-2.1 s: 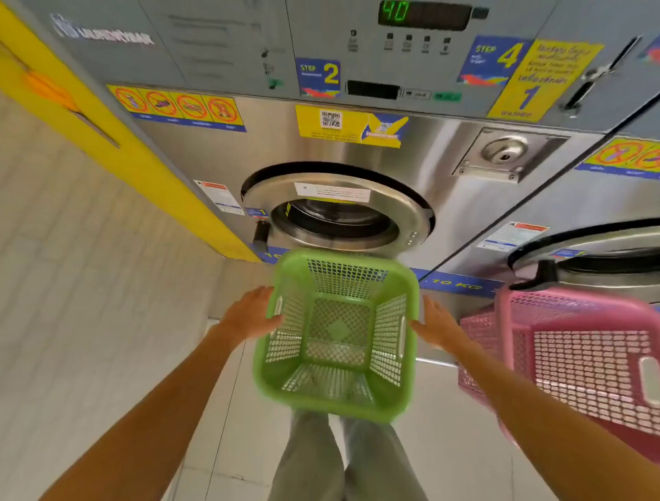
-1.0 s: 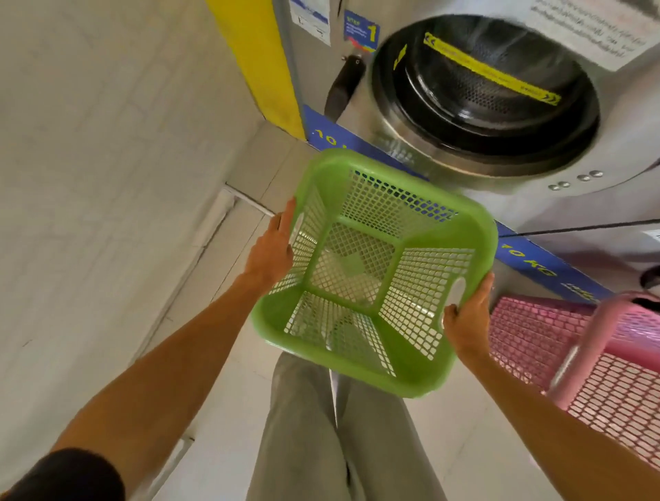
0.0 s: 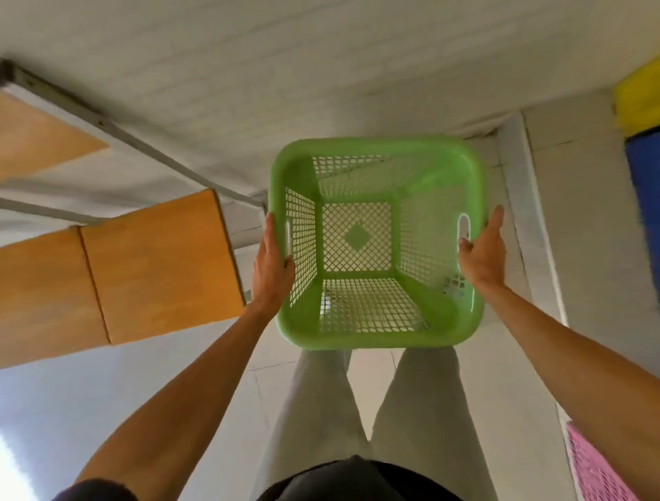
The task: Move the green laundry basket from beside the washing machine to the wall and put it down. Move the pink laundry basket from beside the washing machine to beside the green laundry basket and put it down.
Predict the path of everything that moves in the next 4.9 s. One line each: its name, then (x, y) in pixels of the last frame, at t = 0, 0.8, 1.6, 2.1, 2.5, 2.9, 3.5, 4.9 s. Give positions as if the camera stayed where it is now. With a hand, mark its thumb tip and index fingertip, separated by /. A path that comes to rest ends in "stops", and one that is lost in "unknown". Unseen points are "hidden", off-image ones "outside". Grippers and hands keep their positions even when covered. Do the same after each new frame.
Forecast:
green laundry basket: (373, 243) (333, 236) (327, 227) (331, 229) (324, 216) stops
left hand: (287, 259)/(269, 213) (247, 265)/(232, 238) (257, 257)/(226, 230) (267, 257)/(238, 230) (252, 288)/(218, 250) (228, 344)/(184, 275) outside/(458, 433) outside
right hand: (462, 238)/(494, 206) (392, 220)/(402, 207) (381, 217)/(387, 198) (385, 228)/(390, 204) (337, 259)/(357, 225) (327, 341)/(357, 288) outside outside

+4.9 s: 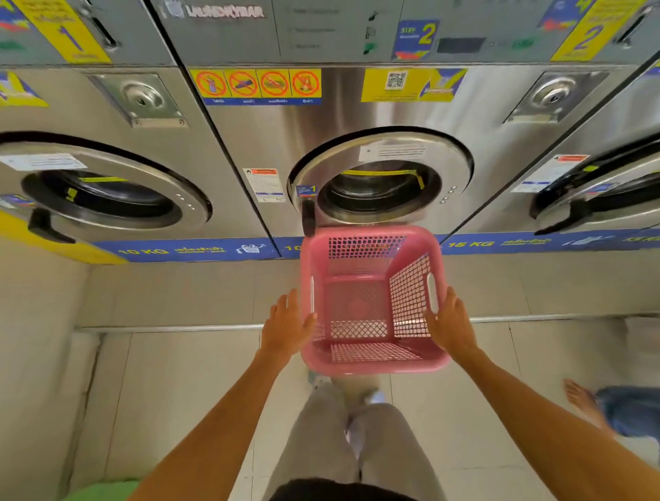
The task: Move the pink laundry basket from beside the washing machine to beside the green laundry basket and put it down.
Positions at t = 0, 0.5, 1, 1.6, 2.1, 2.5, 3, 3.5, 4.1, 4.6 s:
pink laundry basket: (372, 300) (373, 311) (364, 337) (229, 421) (103, 463) (47, 439) (83, 414) (97, 408) (90, 411) (89, 411)
left hand: (314, 314)/(294, 291) (318, 294)/(306, 272) (290, 330)/(273, 311) outside outside outside outside outside outside outside
right hand: (428, 313)/(446, 295) (432, 290)/(447, 274) (416, 299)/(426, 281) (237, 357)/(236, 324) (16, 424)/(25, 381) outside (32, 366)/(14, 355) (66, 363)/(46, 355) (71, 365)/(49, 356) (71, 370)/(48, 359)

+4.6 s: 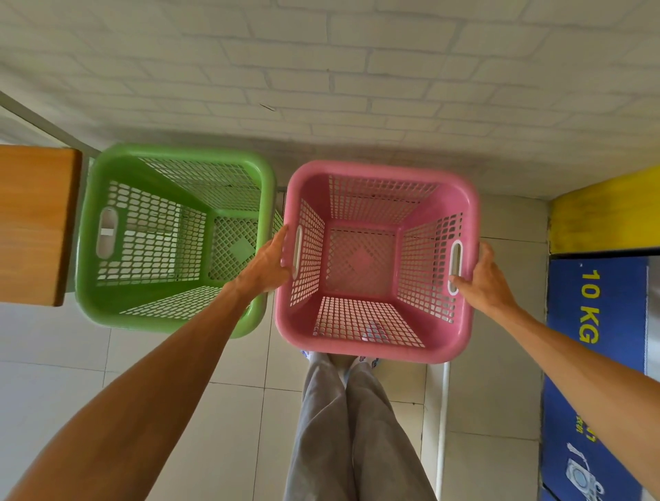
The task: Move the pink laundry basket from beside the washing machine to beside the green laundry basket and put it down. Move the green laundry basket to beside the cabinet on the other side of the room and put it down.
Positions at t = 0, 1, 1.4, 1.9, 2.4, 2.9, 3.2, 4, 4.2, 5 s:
green laundry basket: (178, 240) (178, 240) (178, 240) (202, 244) (196, 246) outside outside outside outside outside
pink laundry basket: (374, 261) (435, 255) stops
left hand: (288, 271)/(288, 224) (118, 274)/(94, 234) (84, 283)/(56, 243) (101, 253)/(71, 222) (71, 246)/(54, 207) outside unknown
right hand: (450, 280)/(470, 246) (273, 282)/(295, 242) (216, 276)/(239, 242) (243, 262)/(263, 227) (251, 250)/(264, 210) outside unknown

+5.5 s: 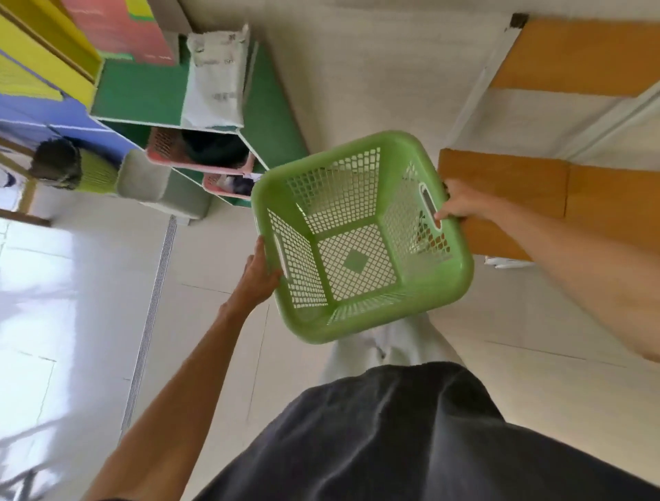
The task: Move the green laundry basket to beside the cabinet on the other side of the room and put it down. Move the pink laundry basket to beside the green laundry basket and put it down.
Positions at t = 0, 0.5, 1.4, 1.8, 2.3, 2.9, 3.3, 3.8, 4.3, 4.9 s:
green laundry basket: (359, 239) (359, 207) (356, 198) (356, 195) (353, 189) (362, 184) stops
left hand: (280, 265)/(268, 237) (293, 199)/(291, 184) (305, 187)/(300, 171) (305, 184)/(299, 170) (310, 170)/(302, 151) (340, 146)/(332, 114) (373, 150)/(371, 111) (508, 258)/(524, 212) outside outside
right hand: (437, 222)/(437, 199) (419, 217)/(424, 206) (403, 205)/(408, 199) (402, 200)/(409, 195) (397, 182)/(404, 182) (420, 151)/(431, 156) (492, 190)/(505, 198) (624, 381)/(634, 388) outside outside

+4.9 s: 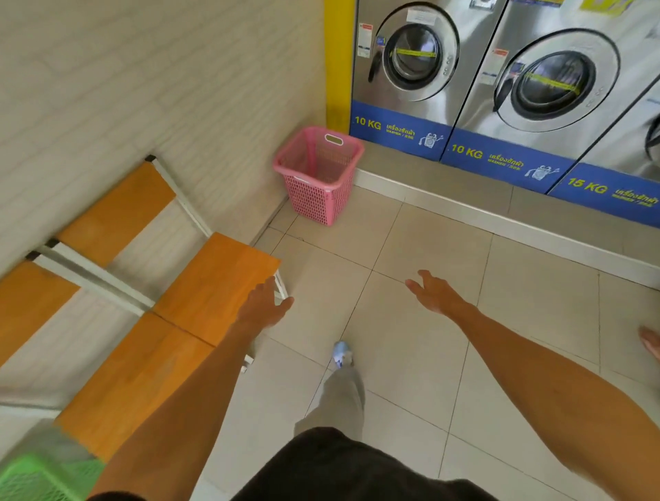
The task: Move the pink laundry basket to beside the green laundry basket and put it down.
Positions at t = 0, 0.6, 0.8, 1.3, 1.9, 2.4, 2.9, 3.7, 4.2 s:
pink laundry basket: (319, 174) (319, 174) (319, 174) (319, 174) (319, 174) (319, 174) (322, 169) (327, 165) (335, 216)
left hand: (291, 298)/(271, 277) (334, 180)/(317, 170) (341, 156)/(324, 148) (347, 126)/(326, 125) (333, 126)/(314, 133) (317, 161)/(304, 168) (304, 168)/(290, 169) (354, 152)/(341, 165) (403, 204)/(404, 222)
right hand: (409, 280)/(422, 273) (416, 172)/(423, 177) (417, 144)/(421, 149) (394, 103)/(394, 108) (365, 99)/(366, 100) (337, 130)/(334, 122) (335, 131)/(329, 127) (308, 104)/(293, 104) (295, 145)/(277, 149)

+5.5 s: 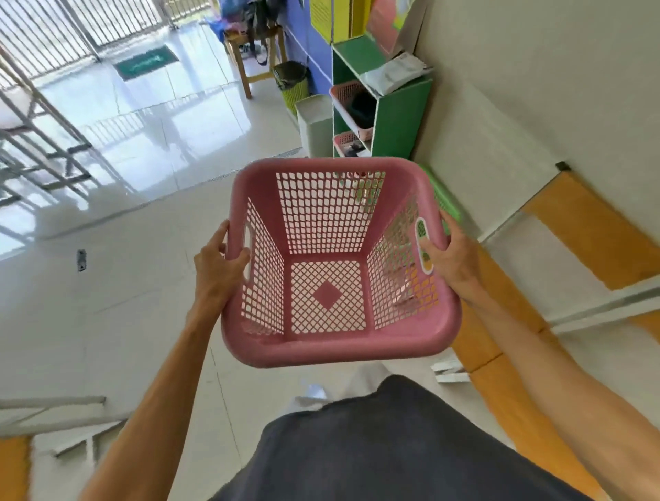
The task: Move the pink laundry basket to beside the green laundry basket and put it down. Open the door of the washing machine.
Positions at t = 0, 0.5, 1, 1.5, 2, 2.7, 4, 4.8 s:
pink laundry basket: (338, 263) (398, 163) (426, 124) (422, 124) (413, 170) (407, 199) (406, 194) (406, 194)
left hand: (253, 243)/(234, 217) (335, 124)/(333, 98) (384, 82)/(390, 64) (388, 93)/(407, 73) (385, 139)/(398, 124) (380, 171)/(390, 161) (385, 137)/(406, 131) (413, 287)/(449, 298)
right hand: (420, 239)/(439, 212) (471, 171)/(497, 154) (482, 151)/(508, 137) (462, 159)/(489, 155) (437, 206)/(446, 209) (425, 235)/(432, 240) (390, 192)/(395, 213) (331, 368)/(327, 392)

